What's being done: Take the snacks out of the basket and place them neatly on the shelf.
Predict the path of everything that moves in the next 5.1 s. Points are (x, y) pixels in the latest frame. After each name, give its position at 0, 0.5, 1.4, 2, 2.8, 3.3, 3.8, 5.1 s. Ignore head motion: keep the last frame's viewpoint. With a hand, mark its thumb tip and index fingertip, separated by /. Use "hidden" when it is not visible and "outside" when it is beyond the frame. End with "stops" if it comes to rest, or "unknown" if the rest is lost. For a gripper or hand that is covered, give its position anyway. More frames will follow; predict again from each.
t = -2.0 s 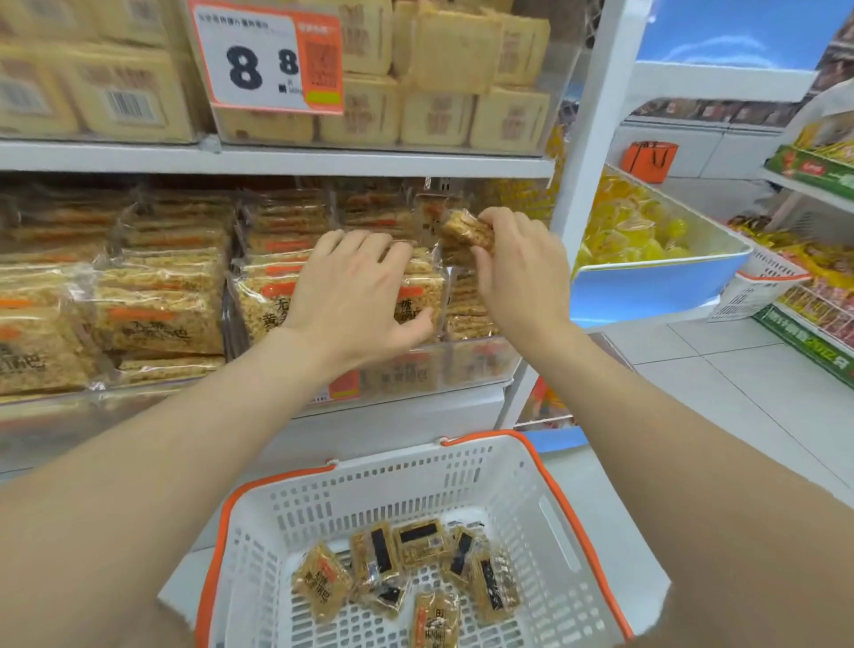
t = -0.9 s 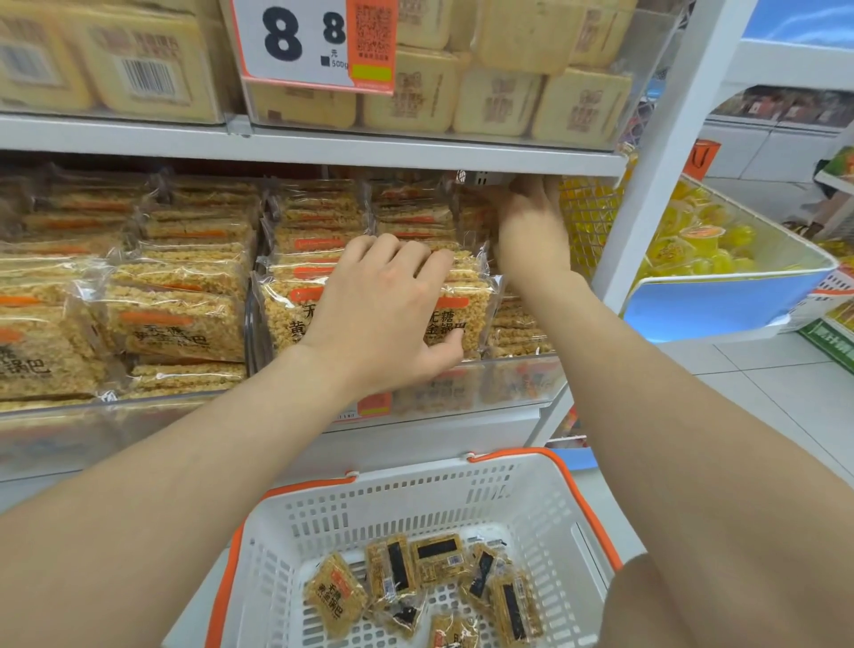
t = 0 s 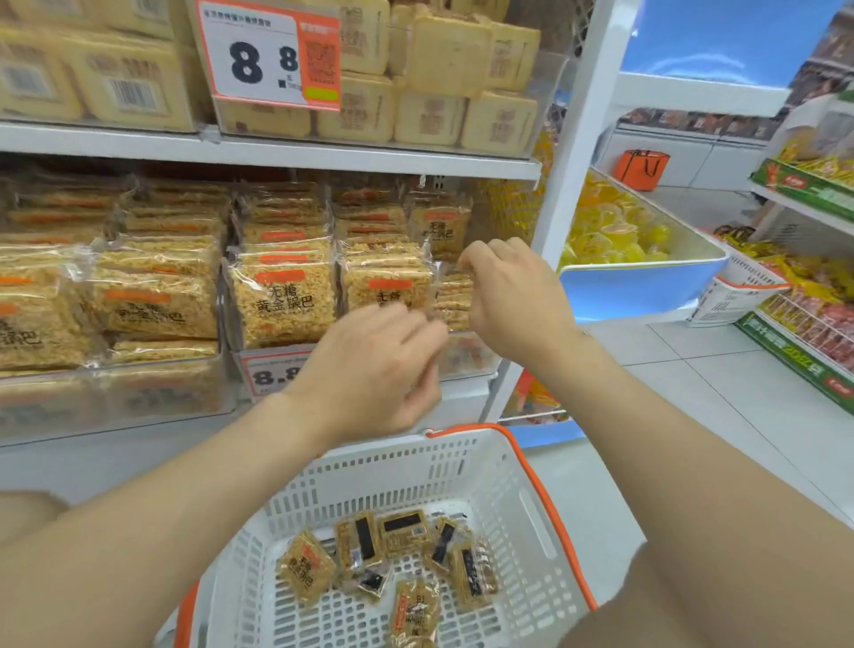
wrapped rice cracker packet: (306, 566) (306, 566) (332, 574) (425, 455) (485, 227) (445, 232) (436, 228) (448, 238)
left hand: (428, 361)/(422, 355) (325, 531)/(325, 539) (308, 570)/(334, 545) (401, 444)/(434, 406) (417, 280)/(413, 240) (440, 290)/(386, 260) (431, 291)/(394, 248) (358, 567)/(387, 541)
right hand: (489, 289)/(474, 272) (433, 473)/(441, 491) (410, 462)/(402, 462) (451, 439)/(441, 411) (499, 226)/(514, 220) (477, 250)/(470, 241) (468, 266)/(456, 236) (456, 453)/(462, 465)

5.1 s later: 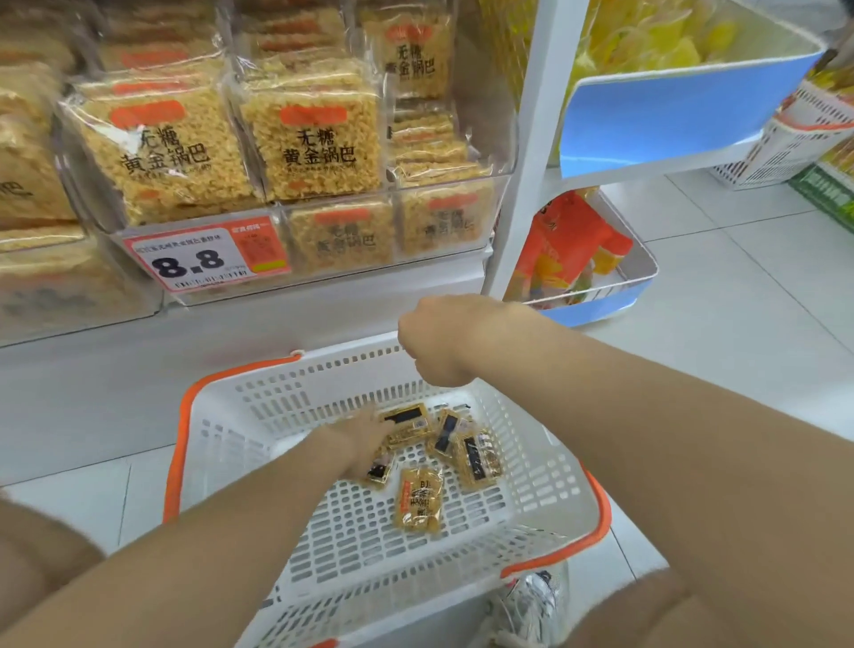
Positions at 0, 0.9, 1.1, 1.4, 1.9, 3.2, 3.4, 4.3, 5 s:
wrapped rice cracker packet: (370, 436) (407, 378) (413, 344) (382, 293) (409, 160) (387, 50) (394, 57) (417, 65) (417, 65)
left hand: (355, 460)/(385, 434) (388, 375)/(403, 348) (397, 337)/(415, 321) (400, 256)/(378, 211) (341, 137)/(355, 88) (320, 135)/(314, 77) (327, 129)/(317, 69) (389, 436)/(379, 439) (380, 496)/(368, 454)
right hand: (439, 343)/(444, 356) (472, 319)/(430, 305) (428, 342)/(413, 286) (396, 293)/(379, 244) (424, 170)/(430, 107) (439, 42)/(413, 23) (440, 108)/(407, 84) (454, 356)/(466, 358) (429, 354)/(424, 358)

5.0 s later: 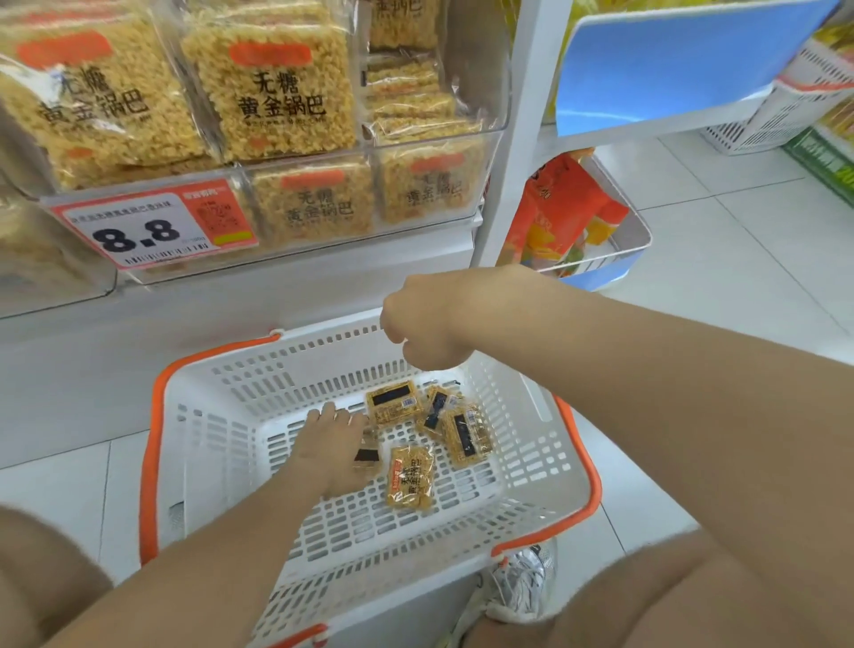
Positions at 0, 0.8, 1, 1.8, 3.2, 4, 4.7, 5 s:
wrapped rice cracker packet: (362, 453) (376, 240) (367, 245) (363, 12) outside (404, 26) stops
wrapped rice cracker packet: (410, 477) (410, 477) (410, 477) (410, 477) (410, 477) (410, 477) (397, 474) (436, 406)
left hand: (368, 474)/(355, 432) (359, 266)/(346, 255) (360, 271)/(343, 217) outside (279, 43)/outside (421, 444)/(407, 436) (388, 492)/(418, 468) (434, 448)/(452, 359)
right hand: (415, 331)/(409, 335) (418, 233)/(383, 208) (384, 241)/(359, 169) outside (435, 80)/outside (473, 351)/(469, 352) (458, 330)/(437, 316) (461, 323)/(474, 329)

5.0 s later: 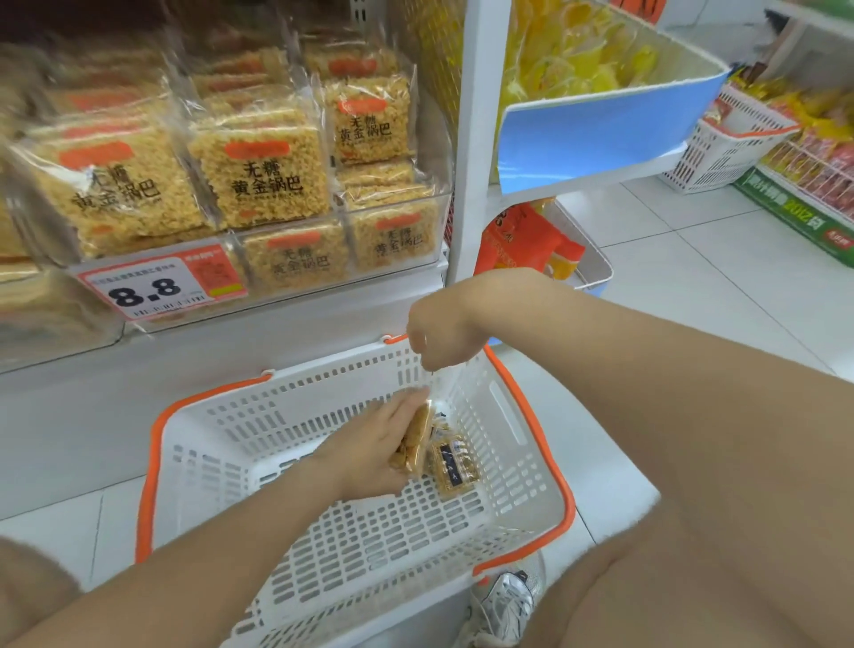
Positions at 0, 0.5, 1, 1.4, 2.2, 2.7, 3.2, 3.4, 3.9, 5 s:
wrapped rice cracker packet: (414, 434) (366, 327) (348, 200) (354, 138) (349, 104) (360, 121) (343, 124) (361, 118) stops
left hand: (414, 476)/(428, 389) (355, 380)/(393, 267) (328, 263)/(308, 152) (319, 206)/(275, 53) (296, 162)/(250, 124) (303, 154)/(255, 135) (273, 149)/(254, 118) (253, 153)/(236, 92) (321, 353)/(307, 355) (315, 425)/(314, 436)
right hand: (427, 355)/(442, 360) (378, 325)/(352, 277) (379, 203)/(380, 154) (360, 120)/(364, 87) (367, 88)/(350, 53) (383, 97)/(374, 72) (386, 140)/(337, 81) (381, 140)/(352, 86) (417, 340)/(420, 343) (459, 473)/(439, 426)

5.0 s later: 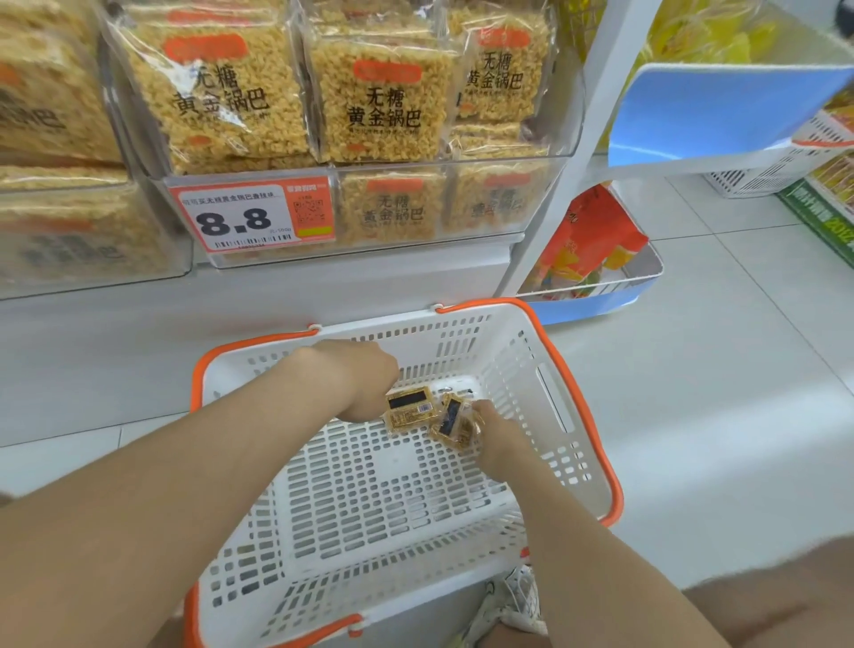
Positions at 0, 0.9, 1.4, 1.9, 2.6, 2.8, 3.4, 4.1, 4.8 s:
wrapped rice cracker packet: (471, 433) (382, 325) (445, 175) (473, 160) (489, 77) (485, 76) (497, 57) (502, 71) (501, 63)
left hand: (371, 390)/(367, 401) (393, 295)/(382, 272) (407, 240)/(402, 106) (427, 218)/(451, 75) (423, 133)/(404, 9) (414, 139)/(404, 13) (372, 139)/(398, 66) (338, 46)/(364, 17) (352, 64)/(384, 5)
right hand: (494, 454)/(475, 405) (391, 318)/(381, 275) (441, 180)/(457, 151) (476, 98)/(458, 85) (526, 45)/(508, 5) (530, 47)/(500, 13) (532, 93)/(492, 22) (468, 107)/(441, 5) (483, 99)/(474, 49)

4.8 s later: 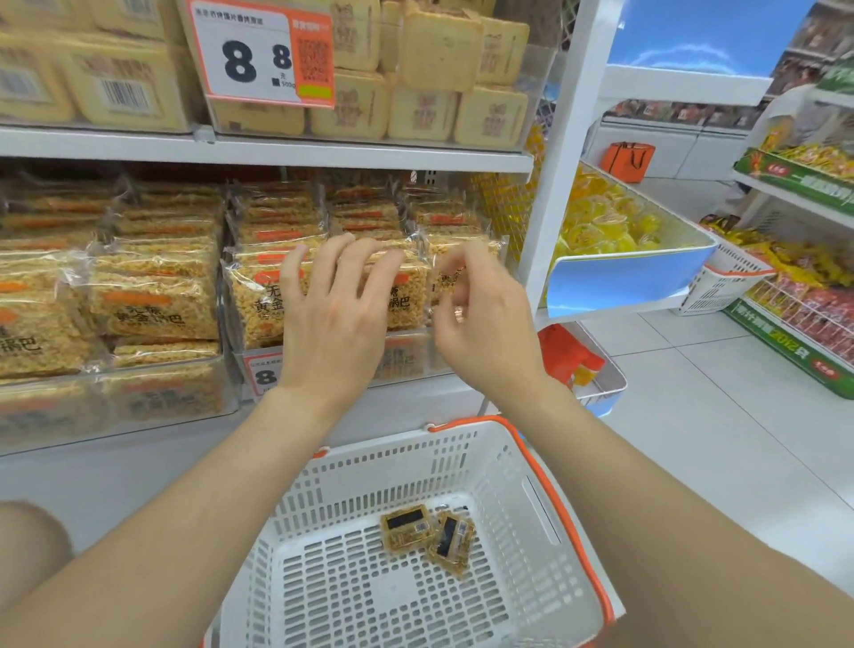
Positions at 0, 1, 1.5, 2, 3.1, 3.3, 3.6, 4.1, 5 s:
wrapped rice cracker packet: (450, 540) (448, 528) (439, 498) (424, 449) (439, 341) (459, 302) (477, 256) (461, 279) (471, 281)
left hand: (368, 284)/(387, 255) (377, 491)/(377, 500) (374, 487)/(379, 490) (402, 435)/(415, 424) (420, 327)/(425, 314) (411, 299)/(420, 287) (417, 341)/(428, 300) (407, 351)/(409, 288) (381, 463)/(379, 464)
right hand: (448, 299)/(441, 275) (432, 556)/(433, 517) (427, 553)/(453, 526) (431, 418)/(407, 449) (458, 327)/(439, 308) (471, 288)/(463, 269) (500, 251)/(494, 224) (470, 272)/(458, 241) (439, 448)/(432, 451)

